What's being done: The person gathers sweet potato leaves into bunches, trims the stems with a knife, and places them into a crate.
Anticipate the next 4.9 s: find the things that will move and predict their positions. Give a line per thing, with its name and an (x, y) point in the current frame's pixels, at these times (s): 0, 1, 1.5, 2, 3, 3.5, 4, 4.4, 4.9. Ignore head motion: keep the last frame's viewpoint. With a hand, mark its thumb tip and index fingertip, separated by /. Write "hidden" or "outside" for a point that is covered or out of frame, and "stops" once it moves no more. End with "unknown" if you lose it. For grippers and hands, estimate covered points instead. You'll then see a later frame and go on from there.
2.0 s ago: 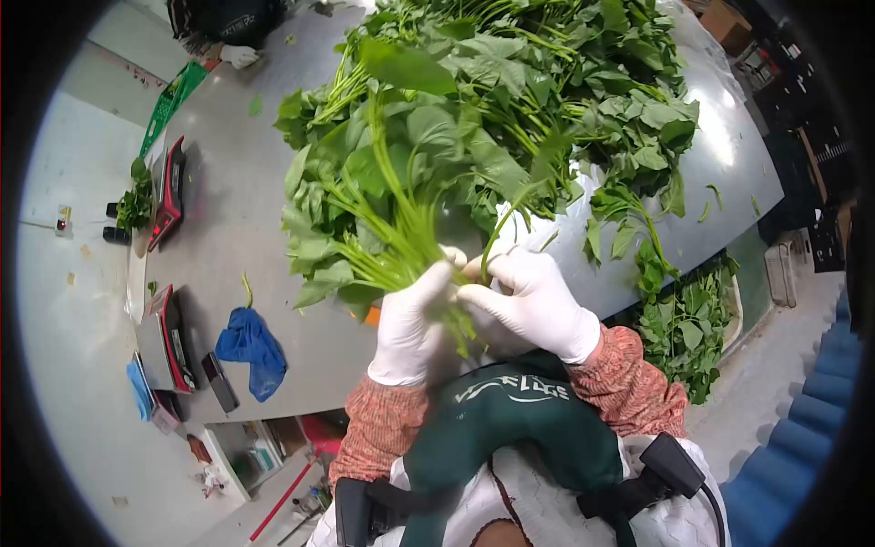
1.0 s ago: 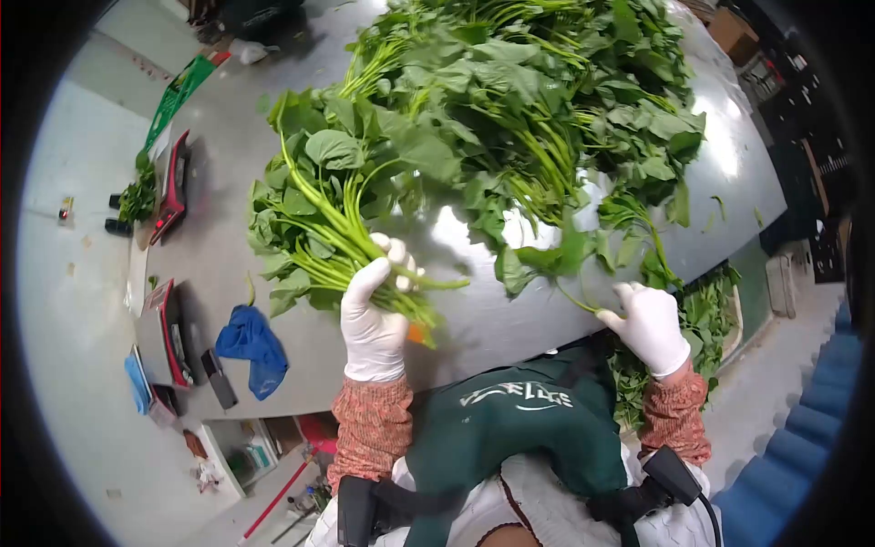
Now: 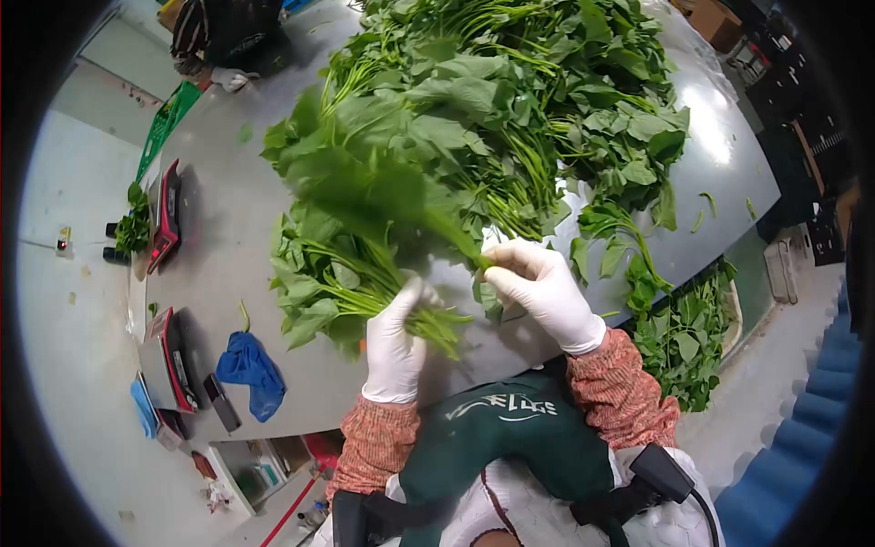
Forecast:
large bunch of sweet potato leaves: (349, 273) (330, 267) (291, 265) (272, 262) (279, 277) (327, 276) (320, 274) (336, 256) (161, 298)
left hand: (411, 283)/(410, 277) (395, 299)/(389, 287) (359, 298)/(353, 288) (344, 296)/(344, 297) (349, 297)/(349, 292) (382, 303)/(383, 296) (366, 299)/(373, 278) (393, 330)/(397, 290) (305, 346)/(309, 328)
right hand: (489, 275)/(482, 262) (558, 266)/(533, 243) (510, 315)/(506, 306) (574, 159)/(570, 155) (522, 212)/(524, 186) (486, 303)/(492, 302) (451, 317)/(437, 297) (434, 327)/(431, 326) (514, 203)/(532, 199)

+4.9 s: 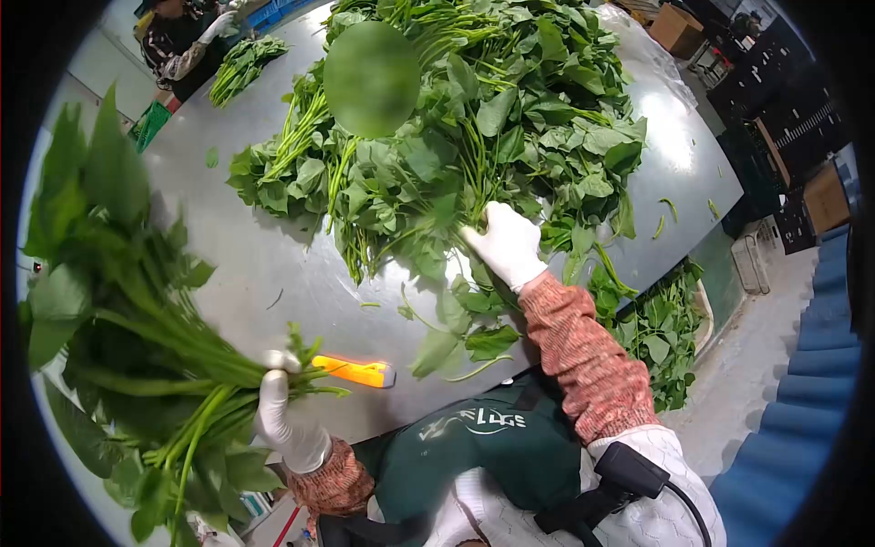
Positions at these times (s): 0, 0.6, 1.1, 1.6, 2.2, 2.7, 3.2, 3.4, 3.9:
large bunch of sweet potato leaves: (137, 328) (263, 292) (274, 288) (292, 287) (327, 289) (315, 288) (331, 285) (328, 285) (210, 311)
left hand: (276, 373)/(279, 355) (328, 328)/(333, 344) (342, 331)/(347, 345) (354, 327)/(362, 339) (392, 336)/(383, 319) (378, 330)/(379, 318) (414, 359)/(399, 325) (410, 367)/(393, 323) (302, 357)/(289, 333)
right hand: (472, 224)/(491, 218) (497, 242)/(488, 220) (499, 244)/(468, 247) (459, 291)/(457, 298) (419, 342)/(423, 342) (442, 322)/(422, 299) (405, 324)/(402, 310) (400, 333)/(400, 321) (461, 255)/(471, 244)

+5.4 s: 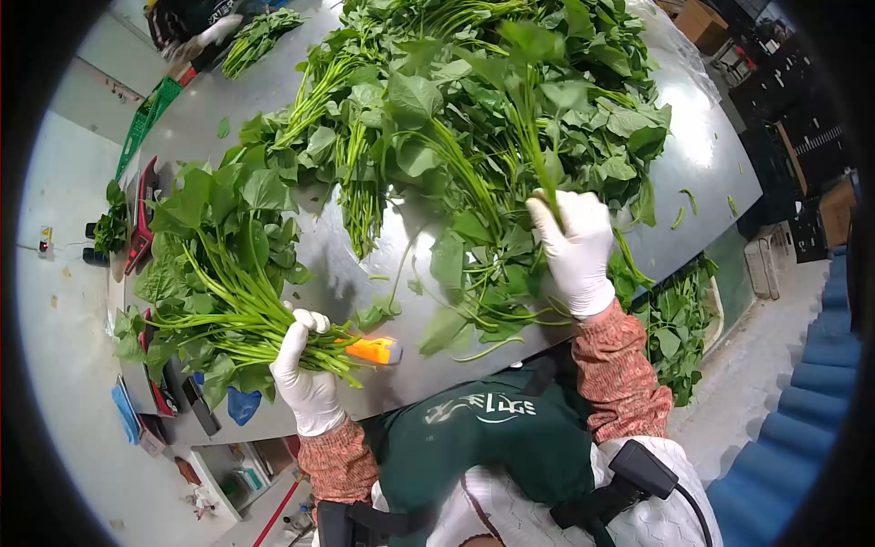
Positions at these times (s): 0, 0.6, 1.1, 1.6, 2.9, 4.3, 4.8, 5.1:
large bunch of sweet potato leaves: (226, 287) (303, 282) (325, 272) (265, 276) (347, 245) (283, 269) (281, 241) (274, 249)
left hand: (299, 327)/(289, 301) (397, 329)/(387, 305) (392, 327)/(384, 296) (337, 323)/(344, 315) (398, 331)/(392, 294) (368, 311)/(369, 290) (358, 318)/(365, 295) (345, 404)/(318, 367)
right hand: (531, 209)/(540, 209) (414, 309)/(414, 295) (408, 326)/(406, 314) (464, 308)/(469, 299) (436, 340)/(430, 329) (403, 321)/(407, 272) (369, 357)/(363, 311) (360, 355)/(361, 323)

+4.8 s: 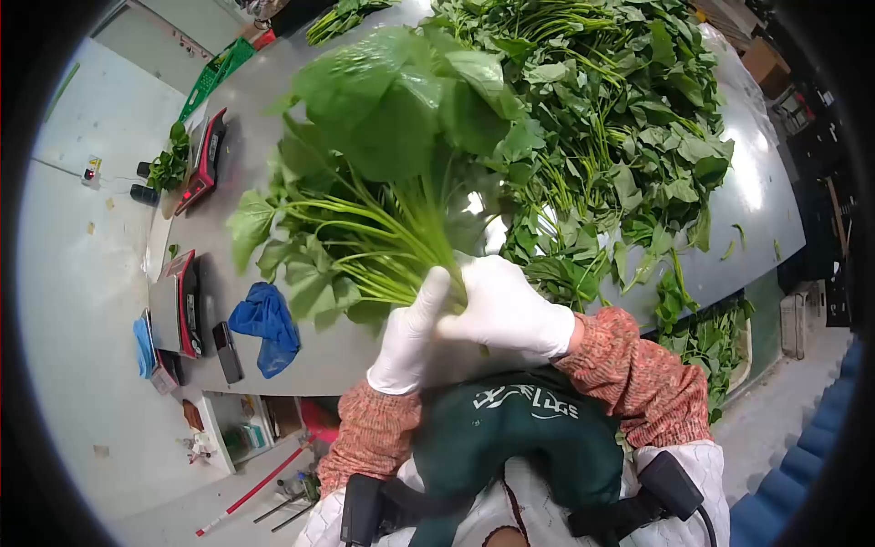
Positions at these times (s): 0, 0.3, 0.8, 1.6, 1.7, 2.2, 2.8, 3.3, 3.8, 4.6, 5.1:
large bunch of sweet potato leaves: (376, 191) (372, 196) (270, 355) (460, 369) (493, 367) (528, 344) (495, 337) (203, 224) (239, 154) (253, 163) (253, 163)
orange-handled knife: (407, 329) (407, 329) (407, 329) (548, 328) (566, 323) (650, 354) (640, 326) (598, 303) (508, 267) (379, 283) (455, 306)
heap of leaf and stem trimmings: hidden hidden hidden hidden hidden hidden (549, 280) (549, 280) (549, 280) (549, 280) (683, 286)
left hand: (441, 278)/(446, 260) (413, 359)/(403, 312) (278, 334)/(260, 311) (498, 352)/(506, 338) (531, 354)/(537, 340) (561, 335)/(563, 319) (513, 303)/(516, 264) (223, 193)/(212, 178) (258, 140)/(245, 134) (289, 213)/(264, 180) (482, 343)/(478, 299)
right hand: (442, 319)/(442, 274) (439, 312)/(442, 284) (355, 285)/(372, 274) (547, 342)/(555, 313) (561, 338)/(576, 315) (639, 355)/(648, 350) (630, 327)/(636, 324) (582, 304)/(589, 297) (494, 269)/(496, 252) (398, 317)/(394, 276) (645, 323)/(657, 302)

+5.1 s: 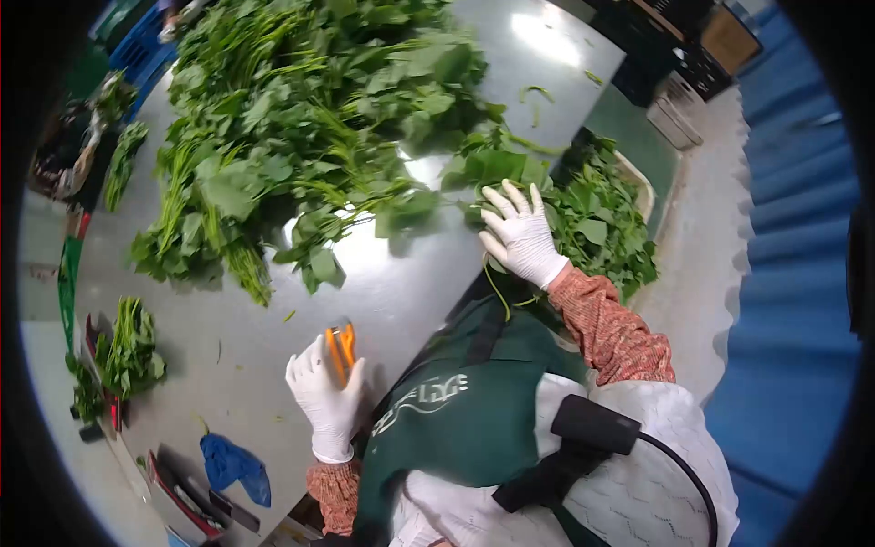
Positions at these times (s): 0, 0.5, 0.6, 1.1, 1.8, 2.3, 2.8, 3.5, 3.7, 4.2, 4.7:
heap of leaf and stem trimmings: (506, 178) (564, 248) (582, 229) hidden hidden hidden hidden hidden hidden hidden hidden
leafy sprig: hidden hidden hidden hidden hidden (282, 119) (534, 130) hidden hidden hidden hidden
handful of sweet potato leaves: hidden hidden hidden hidden hidden hidden hidden (309, 125) (272, 121) (268, 199) (289, 246)
left hand: (354, 366)/(317, 337) (309, 362)/(297, 340) (309, 364)/(296, 341) (311, 361)/(303, 339) (299, 378)/(296, 357) (296, 378)/(285, 355) (299, 375)/(287, 351) (297, 376)/(273, 352) (283, 357)/(260, 335) (321, 261)/(314, 252) (329, 294)/(331, 286)
right hand: (486, 239)/(483, 213) (546, 257)/(556, 215) (551, 265)/(550, 225) (566, 221)/(568, 203) (544, 197)/(542, 163) (327, 143)/(325, 143) (545, 187)/(522, 183) (339, 150)/(343, 139) (319, 165)/(313, 171) (336, 232)/(327, 216) (380, 251)/(362, 230)

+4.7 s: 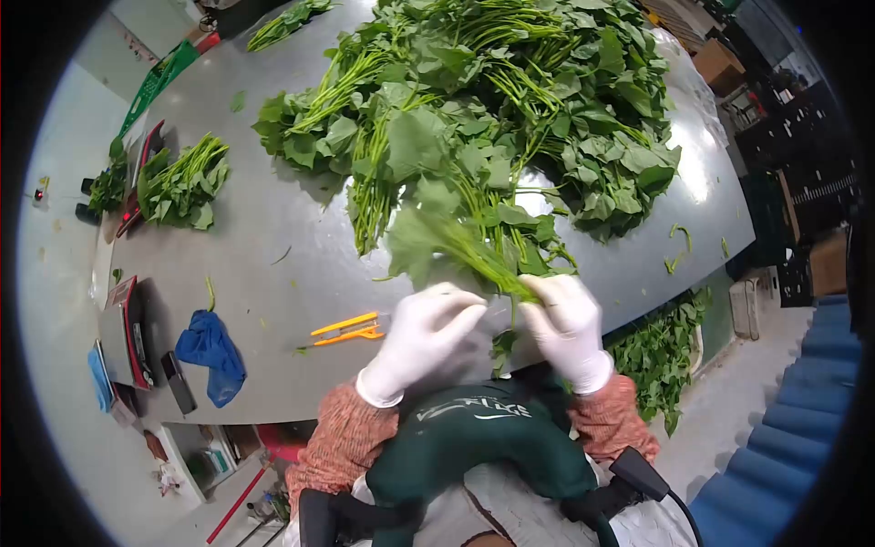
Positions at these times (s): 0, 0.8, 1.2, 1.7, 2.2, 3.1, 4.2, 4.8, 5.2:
handful of sweet potato leaves: (458, 239) (502, 119) (570, 192) (592, 193) (608, 187) hidden hidden hidden hidden
small bunch of sweet potato leaves: hidden hidden hidden hidden hidden (490, 202) (338, 265) (461, 226) (346, 240)
left hand: (473, 311)/(476, 303) (433, 311)/(434, 302) (451, 309)/(453, 299) (454, 303)/(457, 292) (450, 305)/(455, 295) (511, 279)/(508, 272) (433, 256)/(440, 251) (477, 309)/(481, 297) (408, 284)/(410, 272)
right hand: (535, 304)/(537, 280) (541, 210)/(534, 176) (564, 244)/(547, 248) (630, 211)/(627, 196) (678, 234)/(703, 216) (521, 275)/(522, 252) (612, 252)/(575, 249) (488, 324)/(489, 315) (625, 250)/(607, 244)

